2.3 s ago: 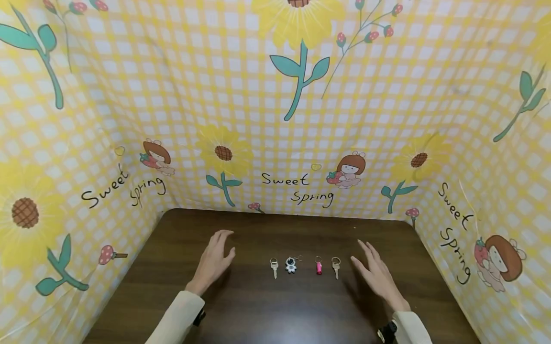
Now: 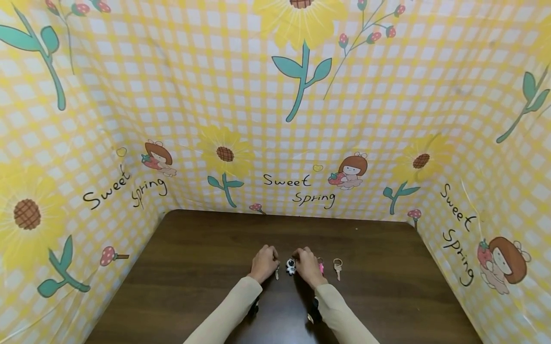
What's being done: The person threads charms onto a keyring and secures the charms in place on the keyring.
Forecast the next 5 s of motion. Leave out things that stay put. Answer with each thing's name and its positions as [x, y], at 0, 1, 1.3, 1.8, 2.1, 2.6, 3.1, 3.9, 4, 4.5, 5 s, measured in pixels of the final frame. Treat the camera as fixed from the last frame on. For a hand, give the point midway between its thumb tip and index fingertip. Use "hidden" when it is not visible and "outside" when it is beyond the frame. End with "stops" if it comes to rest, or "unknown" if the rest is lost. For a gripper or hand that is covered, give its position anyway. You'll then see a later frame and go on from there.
silver key with small ring: [276, 269] [276, 269] [277, 266] [276, 265] [276, 263] [275, 263] [275, 262] [278, 246] [278, 244] [280, 238] [280, 236]
white astronaut charm keychain: [291, 267] [289, 269] [289, 268] [289, 270] [288, 271] [287, 271] [287, 272] [286, 259] [289, 255] stops
left hand: [268, 259] [268, 260] [267, 257] [265, 255] [268, 255] [266, 253] [267, 252] [271, 239] [271, 237] [272, 230] [272, 228]
right hand: [286, 257] [287, 262] [288, 259] [288, 258] [286, 259] [284, 257] [283, 257] [282, 239] [282, 237] [281, 233] [280, 232]

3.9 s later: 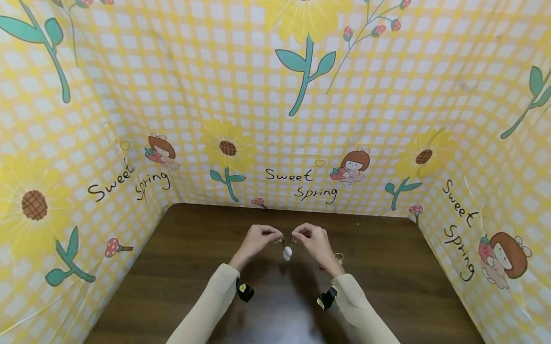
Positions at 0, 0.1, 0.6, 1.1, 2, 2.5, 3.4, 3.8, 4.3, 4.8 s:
left hand: [273, 233] [273, 231] [274, 224] [274, 222] [276, 225] [276, 227] [276, 227] [275, 226] [279, 228] [280, 228]

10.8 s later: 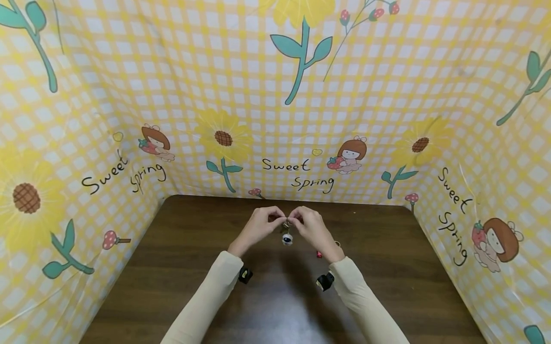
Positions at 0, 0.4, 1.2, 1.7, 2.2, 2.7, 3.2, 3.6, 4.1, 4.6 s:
silver key with small ring: [284, 226] [286, 220] [287, 219] [284, 224] [279, 231] [264, 235] [255, 239] [244, 245] [239, 253] [239, 255]
white astronaut charm keychain: [288, 239] [289, 234] [291, 231] [286, 235] [282, 242] [266, 248] [262, 253] stops
left hand: [277, 219] [276, 215] [276, 214] [274, 218] [270, 224] [258, 230] [247, 232] [237, 239] [230, 245] [228, 234]
right hand: [280, 218] [284, 215] [285, 213] [280, 219] [276, 224] [288, 227] [309, 228] [316, 232] [321, 233] [327, 233]

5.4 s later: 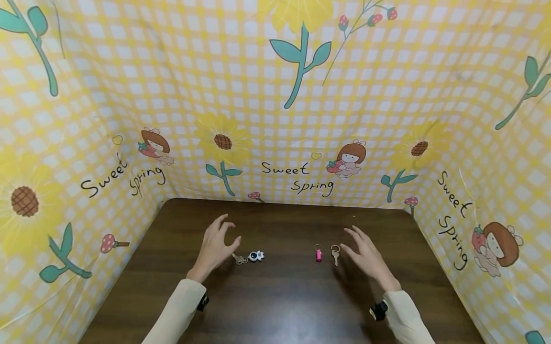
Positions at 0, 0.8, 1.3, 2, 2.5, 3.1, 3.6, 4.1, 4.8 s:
pink charm keychain: [319, 255] [319, 255] [319, 255] [319, 255] [319, 256] [321, 257] [321, 260] [314, 257] [316, 233]
brass key with large ring: [335, 253] [335, 253] [335, 253] [335, 252] [337, 253] [338, 252] [338, 251] [333, 238] [331, 222]
left hand: [229, 231] [249, 241] [275, 246] [302, 242] [311, 244] [311, 247] [310, 252] [309, 241] [305, 221]
right hand: [333, 235] [334, 247] [328, 249] [326, 243] [326, 244] [327, 242] [326, 241] [325, 229] [320, 214]

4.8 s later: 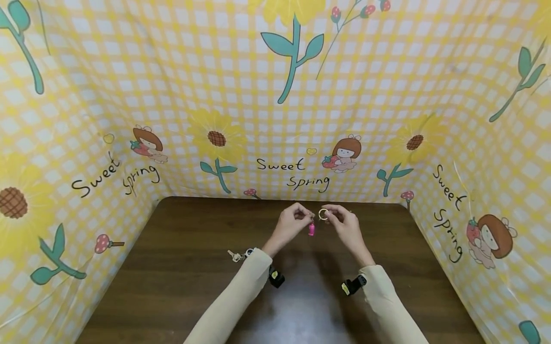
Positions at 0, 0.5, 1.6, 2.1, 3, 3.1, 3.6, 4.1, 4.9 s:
pink charm keychain: [311, 229] [305, 231] [305, 233] [301, 234] [302, 234] [300, 234] [296, 236] [295, 238] [293, 234]
brass key with large ring: [325, 218] [320, 218] [312, 220] [310, 222] [309, 220] [309, 221] [308, 221] [308, 222] [305, 224]
left hand: [301, 217] [296, 216] [290, 218] stops
right hand: [315, 210] [311, 209] [304, 211] [303, 213] [301, 211] [301, 211] [299, 211] stops

